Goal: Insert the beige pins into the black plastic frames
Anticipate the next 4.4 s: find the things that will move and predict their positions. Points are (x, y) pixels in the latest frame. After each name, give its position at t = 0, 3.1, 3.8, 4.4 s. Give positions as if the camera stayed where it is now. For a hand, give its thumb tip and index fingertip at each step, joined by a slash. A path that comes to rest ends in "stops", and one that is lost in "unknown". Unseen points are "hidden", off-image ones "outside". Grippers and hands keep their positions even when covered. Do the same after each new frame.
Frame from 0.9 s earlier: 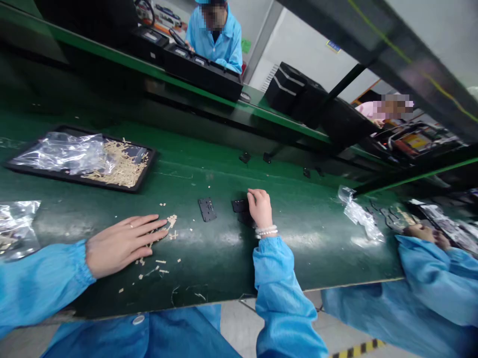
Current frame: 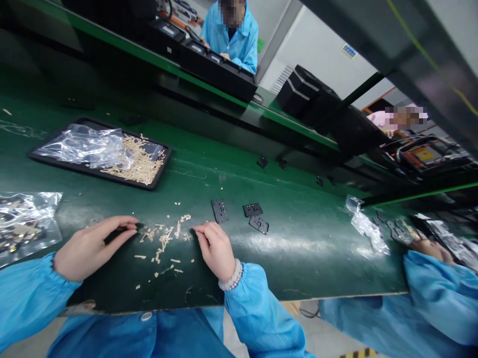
black tray of beige pins and plastic bags: (101, 154) hidden (39, 347) outside
small pile of loose beige pins: (164, 241) (164, 241) (160, 239) outside
black plastic frame: (219, 210) (203, 209) (224, 225) (224, 225)
right hand: (200, 230)/(191, 231) (211, 209)/(203, 203) (157, 256)/(183, 215) (7, 341)/(33, 273)

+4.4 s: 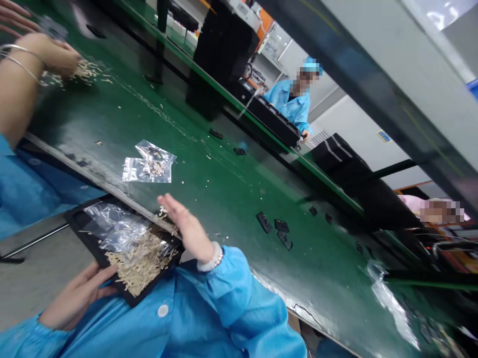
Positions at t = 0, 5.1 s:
black tray of beige pins and plastic bags: (125, 247) (224, 159)
right hand: (185, 207)/(170, 190) (244, 155)/(245, 152)

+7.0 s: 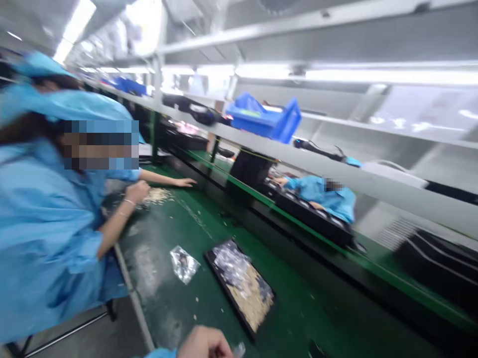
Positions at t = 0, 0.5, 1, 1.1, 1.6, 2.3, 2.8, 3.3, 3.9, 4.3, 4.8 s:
clear plastic parts bag: (238, 350) (243, 349) (248, 348) outside (255, 345) outside outside outside outside outside outside

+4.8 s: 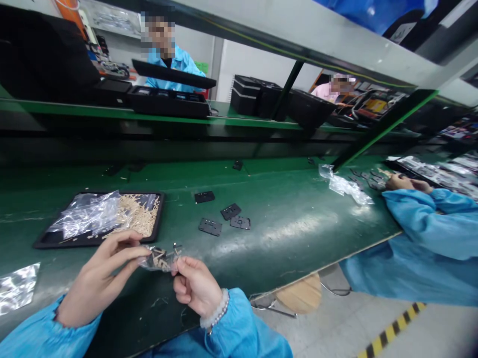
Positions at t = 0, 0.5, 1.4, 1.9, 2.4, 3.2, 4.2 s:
left hand: (137, 254)/(151, 255) (138, 251)/(137, 252) (146, 240)/(140, 248) (152, 248)/(141, 256) (148, 246)/(145, 248) (149, 247)/(151, 251) (152, 253)/(145, 254)
right hand: (172, 257)/(176, 269) (176, 261)/(166, 262) (177, 252)/(168, 255) (168, 266)/(161, 259) (172, 257)/(162, 258) (173, 264)/(153, 256) (171, 267)/(147, 266)

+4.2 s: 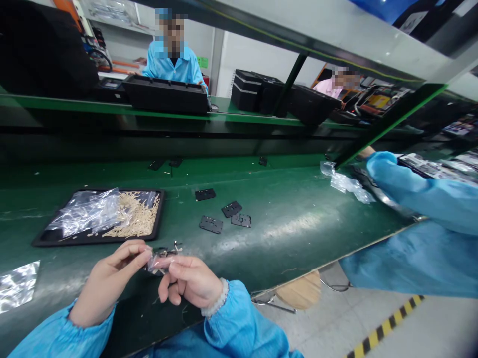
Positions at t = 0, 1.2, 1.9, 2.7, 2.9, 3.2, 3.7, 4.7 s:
clear plastic parts bag: (159, 261) (157, 264) (157, 261) (153, 265) (158, 265) (149, 261) (148, 257) (161, 246)
pile of small beige and black L-shaped parts: hidden hidden hidden hidden hidden hidden (149, 261) (169, 256)
left hand: (152, 252)/(145, 252) (152, 254)/(147, 261) (142, 253)/(142, 254) (147, 252)/(140, 257) (151, 258)/(144, 260) (140, 254)/(133, 257) (128, 249)/(121, 252) (151, 242)/(142, 247)
right hand: (171, 265)/(147, 264) (168, 265)/(147, 265) (168, 266)/(147, 267) (160, 278)/(147, 259) (149, 273)/(152, 265) (155, 270)/(153, 268) (169, 265)/(157, 256) (176, 244)/(173, 249)

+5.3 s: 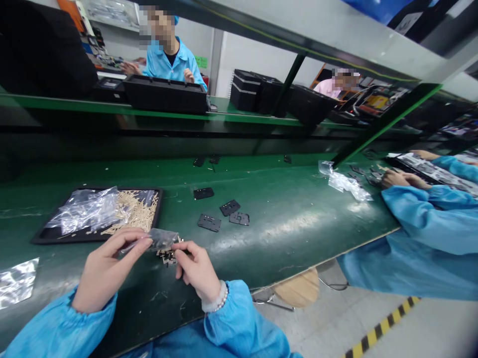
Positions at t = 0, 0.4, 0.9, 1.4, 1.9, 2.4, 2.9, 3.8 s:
clear plastic parts bag: (162, 242) (161, 240) (161, 245) (165, 243) (158, 243) (156, 237) (152, 241) (147, 239)
left hand: (151, 237)/(146, 241) (150, 235)/(144, 233) (152, 237)/(147, 231) (153, 238)/(152, 236) (141, 240)/(139, 241) (148, 240)/(147, 239) (148, 240)/(148, 245) (143, 231)/(145, 234)
right hand: (170, 249)/(169, 250) (172, 242)/(178, 248) (164, 256)/(159, 246) (165, 255)/(153, 243) (170, 250)/(162, 246) (169, 245)/(163, 242) (161, 253)/(156, 243) (182, 241)/(176, 239)

